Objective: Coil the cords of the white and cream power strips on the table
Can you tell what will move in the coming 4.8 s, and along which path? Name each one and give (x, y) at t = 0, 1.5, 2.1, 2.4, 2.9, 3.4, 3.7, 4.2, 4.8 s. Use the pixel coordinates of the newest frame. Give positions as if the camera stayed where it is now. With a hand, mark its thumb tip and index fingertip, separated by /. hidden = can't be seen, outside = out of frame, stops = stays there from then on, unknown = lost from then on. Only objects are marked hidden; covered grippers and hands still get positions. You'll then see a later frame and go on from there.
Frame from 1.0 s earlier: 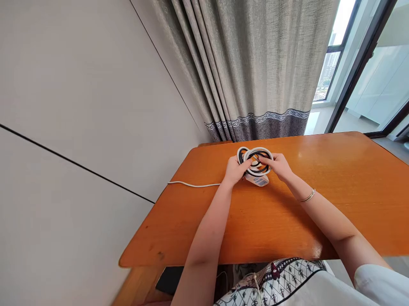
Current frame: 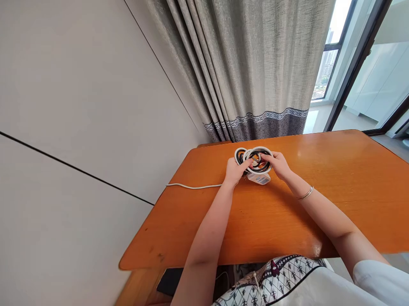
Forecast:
white power strip with blue sockets and white cord: (259, 178) (267, 176) (259, 190) (262, 193) (265, 195) (266, 206) stops
cream power strip with black cord: (256, 164) hidden (256, 167) (255, 170) (253, 176) hidden hidden hidden hidden
left hand: (253, 160)/(250, 164) (262, 163)/(262, 170) (253, 151)/(255, 157) (256, 154)/(261, 154) (257, 155)/(259, 163) (258, 159)/(264, 163) (246, 147)/(244, 165) (234, 141)/(238, 158) (248, 151)/(250, 144)
right hand: (259, 156)/(260, 160) (261, 148)/(262, 148) (258, 177)/(250, 151) (248, 185)/(245, 161) (257, 172)/(247, 165) (235, 200)/(235, 178) (235, 197)/(236, 177) (236, 190)/(240, 175) (238, 180)/(240, 166)

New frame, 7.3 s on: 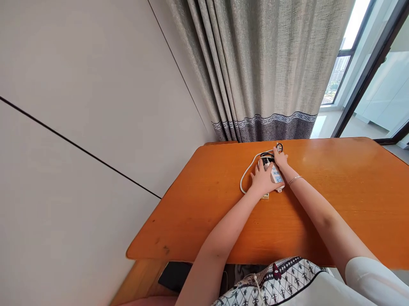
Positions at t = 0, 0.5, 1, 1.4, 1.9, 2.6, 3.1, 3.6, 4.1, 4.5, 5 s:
white power strip with blue sockets and white cord: (276, 176) (265, 171) (246, 164) (210, 166) (201, 172) stops
cream power strip with black cord: (265, 186) hidden hidden hidden (188, 187) stops
left hand: (283, 184)/(271, 162) (274, 183)/(265, 160) (252, 176)/(246, 155) (221, 176)/(208, 158) (212, 171)/(202, 159) (275, 183)/(276, 172) (275, 185)/(277, 172) (273, 185)/(277, 175) stops
right hand: (272, 147)/(278, 152) (263, 166)/(261, 165) unknown

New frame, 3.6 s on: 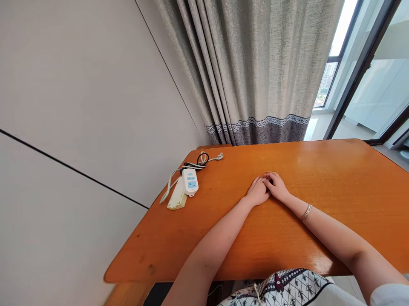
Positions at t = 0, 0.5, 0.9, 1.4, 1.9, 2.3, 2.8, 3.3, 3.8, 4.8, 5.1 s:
white power strip with blue sockets and white cord: (190, 181) (190, 181) (190, 181) (190, 181) (190, 181) (186, 175) (209, 184) (257, 197) stops
cream power strip with black cord: (178, 195) (178, 195) (178, 195) (178, 195) (178, 195) (176, 190) (182, 191) (234, 190) stops
left hand: (270, 190)/(274, 179) (270, 190)/(273, 181) (271, 191)/(273, 180) (271, 191)/(274, 180) (222, 167)/(227, 163) (200, 163)/(206, 154) (217, 162)/(221, 146) (269, 172)/(274, 152) (273, 175)/(282, 162) (273, 175)/(278, 163) (273, 175)/(276, 165)
right hand: (264, 180)/(261, 177) (265, 182)/(263, 180) (266, 184)/(263, 181) (267, 184)/(264, 181) (267, 182)/(264, 178) (267, 182)/(264, 180) (266, 182)/(264, 180) (274, 175)/(279, 162) (276, 177)/(275, 165) stops

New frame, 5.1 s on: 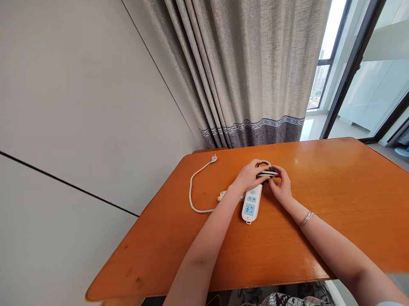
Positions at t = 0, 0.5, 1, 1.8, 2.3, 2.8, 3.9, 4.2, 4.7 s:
white power strip with blue sockets and white cord: (252, 203) (252, 204) (256, 202) (262, 208) (263, 207) (259, 197) (268, 219) stops
cream power strip with black cord: (227, 195) (229, 195) (232, 195) (238, 195) (236, 194) (239, 193) (240, 195) (242, 193) (242, 190)
left hand: (267, 177)/(270, 167) (265, 171)/(265, 163) (263, 166)/(261, 158) (269, 178)/(269, 172) (267, 180)/(269, 179) (243, 161)/(244, 160) (256, 185)/(260, 183) (253, 199)/(256, 186) (250, 199)/(248, 187)
right hand: (269, 177)/(271, 167) (268, 178)/(270, 167) (266, 180)/(268, 168) (300, 164)/(297, 158) (318, 165)/(310, 159) (317, 164)/(310, 160) (301, 160)/(298, 159) stops

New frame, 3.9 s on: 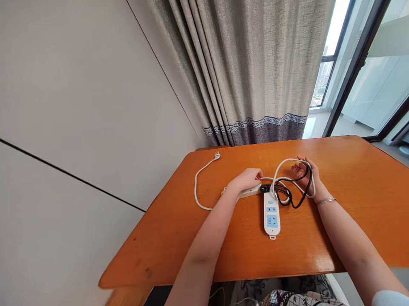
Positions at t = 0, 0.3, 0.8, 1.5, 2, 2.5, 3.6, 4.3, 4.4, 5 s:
white power strip with blue sockets and white cord: (272, 213) (272, 213) (272, 213) (267, 208) (256, 208) (273, 224) stops
cream power strip with black cord: (243, 191) (245, 189) (245, 186) (245, 167) (220, 155) (223, 155) (252, 203) (250, 195) stops
left hand: (259, 181)/(263, 180) (256, 195)/(259, 183) (252, 195)/(251, 183) (252, 157)/(247, 158) (208, 141)/(220, 144) (209, 140)/(227, 142) (255, 160)/(256, 173) (236, 148)/(235, 163) (236, 147)/(236, 163) (249, 151)/(250, 160)
right hand: (304, 157)/(301, 157) (304, 157)/(300, 157) (303, 157)/(302, 159) (303, 163)/(299, 153) (310, 166)/(313, 171) (272, 176)/(266, 164) (277, 146)/(271, 141) (275, 151)/(276, 145) (267, 159)/(269, 150) (269, 181)/(266, 177)

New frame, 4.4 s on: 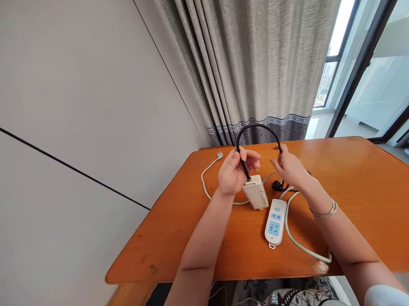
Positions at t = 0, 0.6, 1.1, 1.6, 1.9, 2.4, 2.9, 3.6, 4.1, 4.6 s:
cream power strip with black cord: (256, 192) (254, 192) (254, 198) (255, 201) (256, 207) (250, 195) (249, 193) (245, 191) (244, 196) (251, 205)
left hand: (240, 146)/(240, 162) (253, 150)/(254, 159) (266, 161)/(264, 172) (266, 166)/(263, 179) (247, 150)/(243, 169) (215, 141)/(219, 160) (220, 146)/(228, 166) (227, 156)/(237, 164) (249, 157)/(256, 164) (263, 165)/(262, 181)
right hand: (271, 159)/(272, 150) (272, 181)/(270, 177) (267, 166)/(266, 154) (272, 159)/(270, 162) (277, 152)/(267, 152) (268, 175)/(263, 153) (269, 167)/(262, 155) (255, 201)/(245, 176) (267, 177)/(263, 178) (275, 164)/(265, 155)

